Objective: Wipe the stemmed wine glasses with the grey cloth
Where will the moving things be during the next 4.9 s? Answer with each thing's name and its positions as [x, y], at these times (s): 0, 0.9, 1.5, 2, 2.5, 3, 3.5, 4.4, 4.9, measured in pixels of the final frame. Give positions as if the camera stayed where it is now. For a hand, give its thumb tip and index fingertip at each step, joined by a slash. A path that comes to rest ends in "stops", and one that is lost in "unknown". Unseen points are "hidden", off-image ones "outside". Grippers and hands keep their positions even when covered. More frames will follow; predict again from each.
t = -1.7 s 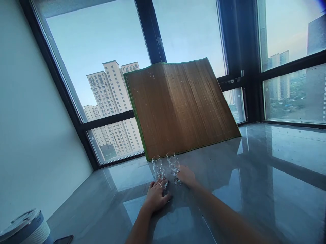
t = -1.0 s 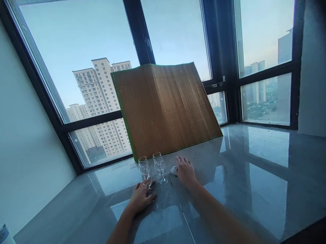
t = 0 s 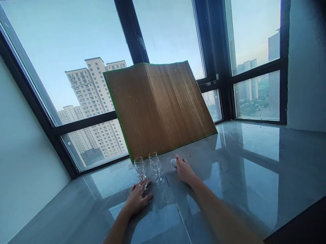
grey cloth: [174, 163] [154, 176] [144, 201] [165, 164] [174, 164] [173, 162] [173, 163] hidden hidden
clear stemmed wine glass: [145, 183] hidden hidden [145, 186] [146, 186] [146, 186] [153, 180] [170, 165] [171, 165]
right hand: [179, 167]/[175, 156] [160, 184]/[150, 155] [151, 209]/[134, 175] [168, 170]/[161, 153] [175, 165]/[175, 154] [175, 165]/[177, 150] [175, 166]/[178, 149] unknown

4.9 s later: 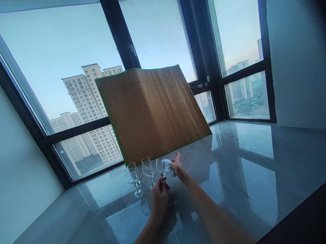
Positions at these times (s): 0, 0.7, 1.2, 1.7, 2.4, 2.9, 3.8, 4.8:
grey cloth: hidden [171, 162] [173, 160] [176, 160] [172, 165] [171, 165] [169, 164] [172, 168]
clear stemmed wine glass: [162, 170] [162, 171] [163, 170] [170, 173] [168, 174] [168, 174] [167, 173] [170, 174]
left hand: [164, 181]/[167, 180] [163, 182]/[167, 185] [164, 183]/[168, 186] [164, 185]/[165, 176] [165, 183]/[167, 181] [166, 183]/[168, 183] [165, 181]/[169, 185] [169, 183]/[172, 189]

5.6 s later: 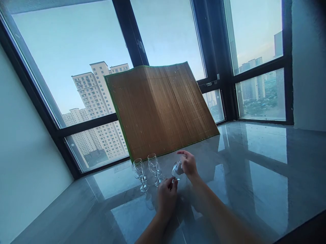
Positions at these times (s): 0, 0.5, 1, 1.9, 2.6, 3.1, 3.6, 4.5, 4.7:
grey cloth: [179, 166] [179, 167] [179, 167] [181, 166] [184, 162] [182, 160] [180, 159] [175, 166] [171, 169]
left hand: [176, 180]/[178, 185] [175, 180]/[178, 186] [176, 180]/[178, 186] [177, 180]/[179, 183] [178, 180]/[180, 181] [175, 178]/[177, 179] [175, 178]/[176, 177] stops
right hand: [180, 156]/[177, 154] [181, 158]/[176, 152] [180, 157]/[176, 151] [183, 150]/[180, 152] [193, 150]/[191, 155] [188, 148]/[187, 154] [184, 148]/[183, 155] [175, 153]/[175, 156] [173, 156]/[172, 158]

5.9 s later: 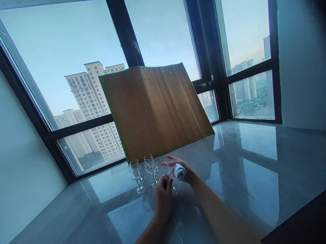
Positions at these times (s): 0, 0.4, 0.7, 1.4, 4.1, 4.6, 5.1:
grey cloth: [179, 171] [182, 181] [181, 181] [179, 180] [173, 178] [172, 176] [165, 171]
clear stemmed wine glass: [167, 172] [167, 171] [165, 171] [164, 170] [173, 158] [172, 155] [172, 154]
left hand: [171, 177]/[171, 182] [170, 177]/[172, 182] [171, 177]/[170, 182] [168, 179]/[168, 177] [154, 175]/[150, 172] [155, 174]/[153, 173] [157, 174]/[151, 172]
right hand: [171, 163]/[168, 159] [171, 174]/[161, 161] [170, 173]/[162, 160] [170, 173]/[162, 160] [175, 165]/[178, 161] [176, 165]/[177, 159] [172, 157]/[173, 152]

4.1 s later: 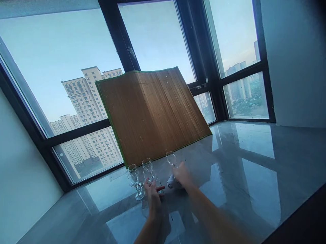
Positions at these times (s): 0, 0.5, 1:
grey cloth: [172, 182] [171, 180] [164, 175]
right hand: [174, 168]/[176, 165] [175, 168]/[176, 162] [171, 161]/[171, 155]

